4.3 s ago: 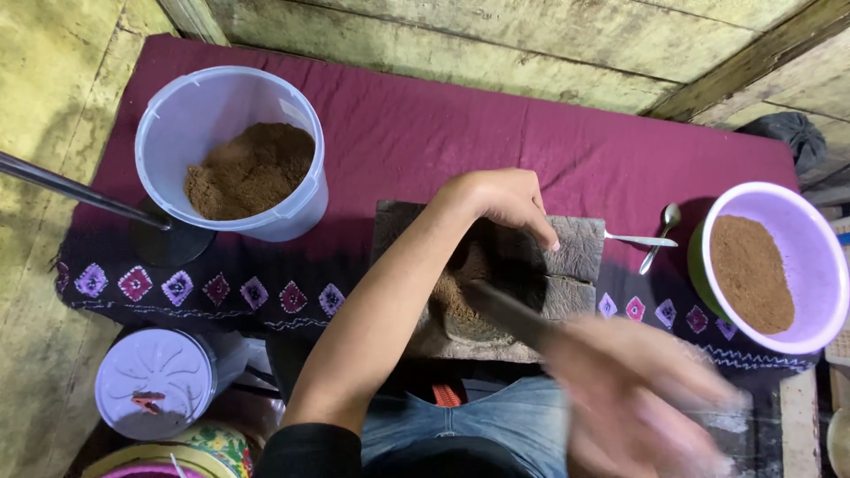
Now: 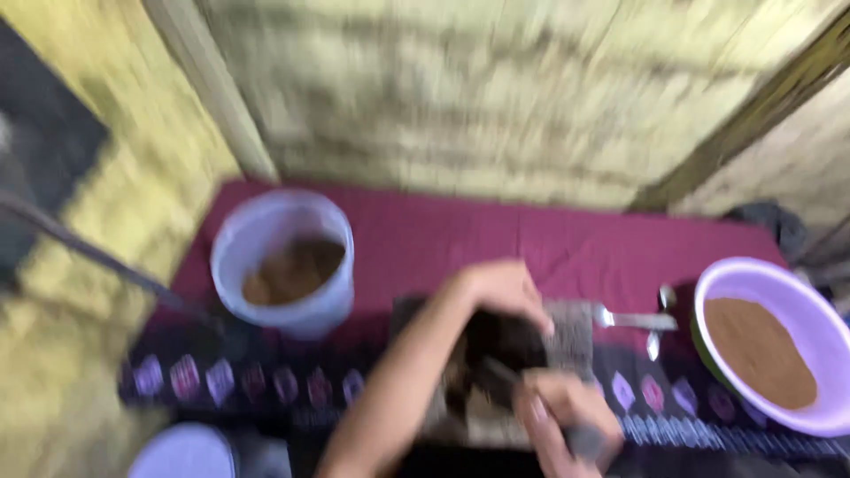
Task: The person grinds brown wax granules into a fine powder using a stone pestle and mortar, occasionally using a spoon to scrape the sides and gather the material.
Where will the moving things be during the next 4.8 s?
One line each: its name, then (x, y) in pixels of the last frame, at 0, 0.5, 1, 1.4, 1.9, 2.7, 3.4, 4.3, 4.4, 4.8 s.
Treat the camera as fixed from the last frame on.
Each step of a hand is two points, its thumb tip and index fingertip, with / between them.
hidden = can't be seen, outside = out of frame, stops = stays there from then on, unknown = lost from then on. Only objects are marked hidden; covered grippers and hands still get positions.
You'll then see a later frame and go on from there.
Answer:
dark grey stone pestle: (534, 401) (527, 389) (554, 349) (502, 305) (461, 329) (468, 317) (476, 323) (481, 336) stops
left hand: (549, 330)/(540, 317) (559, 330)/(539, 312) (533, 290)/(507, 280) (527, 323)/(521, 298) (492, 294)/(468, 331) (501, 287)/(483, 316) (514, 305)/(484, 333) (510, 307)/(483, 344) (509, 307)/(474, 343) (505, 307)/(482, 347)
right hand: (534, 402)/(556, 426) (500, 366)/(537, 395) (541, 318)/(552, 344) (542, 234)/(501, 204) (458, 256)/(488, 268) (475, 273)/(483, 268) (464, 273)/(481, 268) (459, 276)/(480, 272) stops

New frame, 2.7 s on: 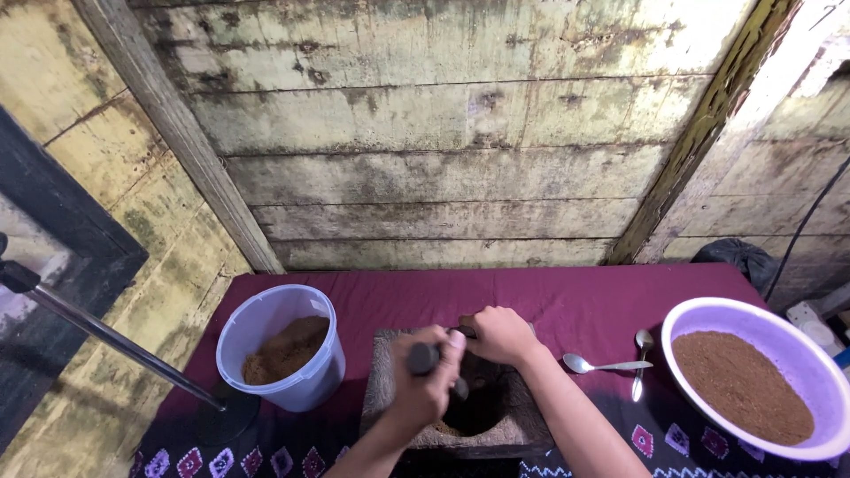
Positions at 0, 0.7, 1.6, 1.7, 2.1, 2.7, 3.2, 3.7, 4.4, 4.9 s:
dark grey stone pestle: (438, 372) (449, 378) (444, 384) (441, 387) (443, 389) (439, 387) (447, 369) (461, 383) (449, 366) (455, 358)
left hand: (465, 340)/(452, 369) (483, 357)/(458, 386) (465, 353)/(447, 392) (464, 353)/(439, 392) (467, 357)/(452, 397) (465, 357)/(453, 396) (478, 344)/(452, 376) (493, 357)/(469, 384) (479, 339)/(452, 369) (482, 339)/(460, 371)
right hand: (463, 338)/(470, 333) (452, 340)/(469, 333) (447, 343)/(469, 337) (446, 344)/(469, 338) (443, 343)/(465, 337) (443, 346)/(462, 340) (465, 347)/(469, 344) stops

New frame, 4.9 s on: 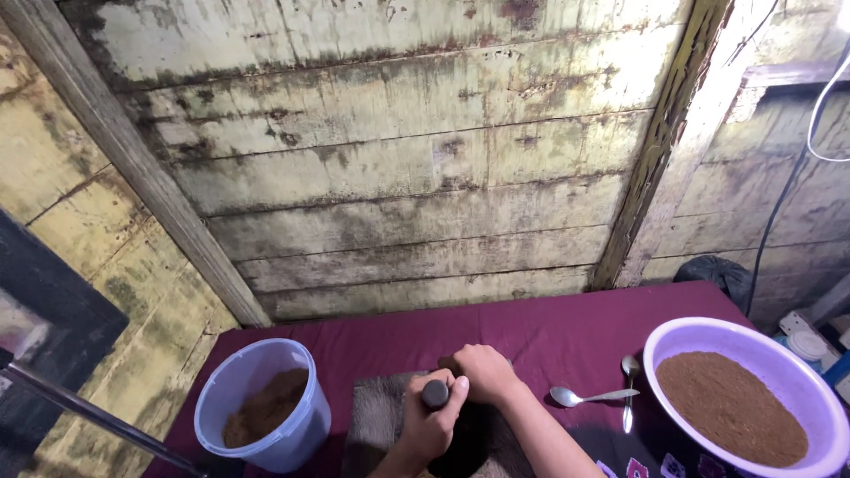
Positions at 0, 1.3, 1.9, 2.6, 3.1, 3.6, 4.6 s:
dark grey stone pestle: (437, 402) (434, 420) (423, 422) (409, 398) (417, 394) (439, 410) (420, 443)
left hand: (463, 380)/(443, 415) (460, 387)/(440, 425) (447, 384)/(433, 424) (428, 361)/(417, 407) (437, 363)/(429, 402) (469, 382)/(456, 413) (445, 410)/(429, 447)
right hand: (452, 385)/(457, 382) (450, 385)/(457, 380) (450, 388)/(457, 383) (435, 364)/(462, 380) (436, 355)/(459, 379) (435, 355)/(454, 372) (431, 368)/(455, 373)

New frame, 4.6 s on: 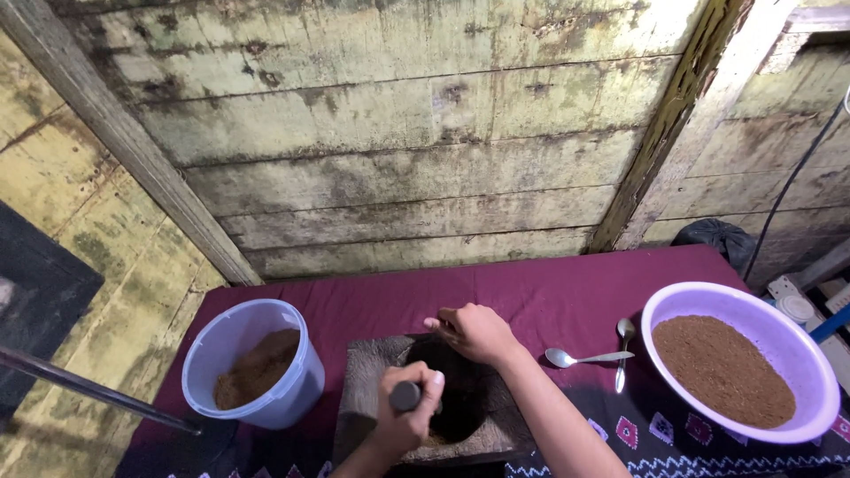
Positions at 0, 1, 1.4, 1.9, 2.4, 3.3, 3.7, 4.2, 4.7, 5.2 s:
dark grey stone pestle: (416, 401) (384, 396) (412, 388) (455, 398) (459, 373) (404, 387) (405, 373) (397, 394) (401, 389) (374, 394)
left hand: (441, 369)/(424, 404) (415, 360)/(401, 409) (437, 357)/(426, 396) (486, 381)/(468, 407) (481, 346)/(462, 376) (432, 360)/(424, 399) (422, 343)/(412, 379) (419, 364)/(405, 403) (425, 366)/(411, 402) (412, 362)/(384, 403)
right hand: (427, 324)/(451, 330) (426, 336)/(449, 335) stops

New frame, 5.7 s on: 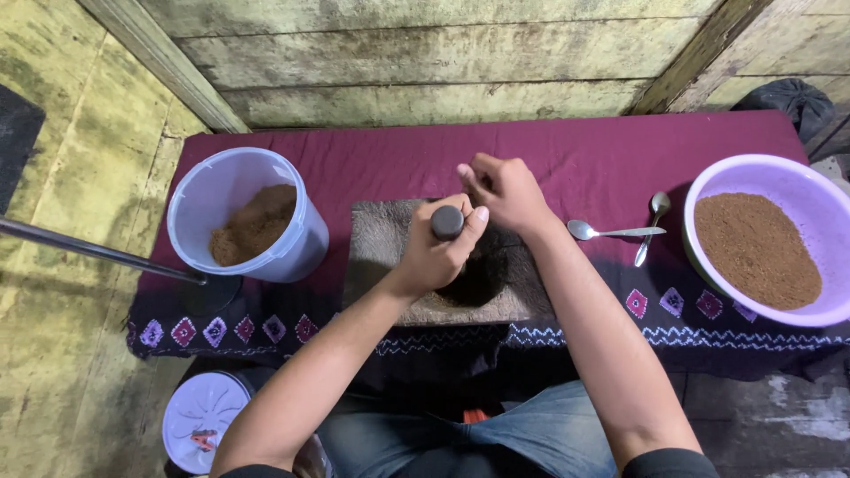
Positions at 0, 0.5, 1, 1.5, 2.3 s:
dark grey stone pestle: (448, 235) (460, 223) (475, 239) (465, 235) (471, 233)
left hand: (487, 212)/(468, 242) (510, 215)/(472, 197) (454, 194)/(467, 173) (497, 222)/(481, 232) (499, 222)/(484, 234)
right hand: (458, 180)/(472, 187) (488, 254)/(488, 239) (463, 271)/(486, 252) (651, 198)/(637, 188) (613, 202)/(626, 170)

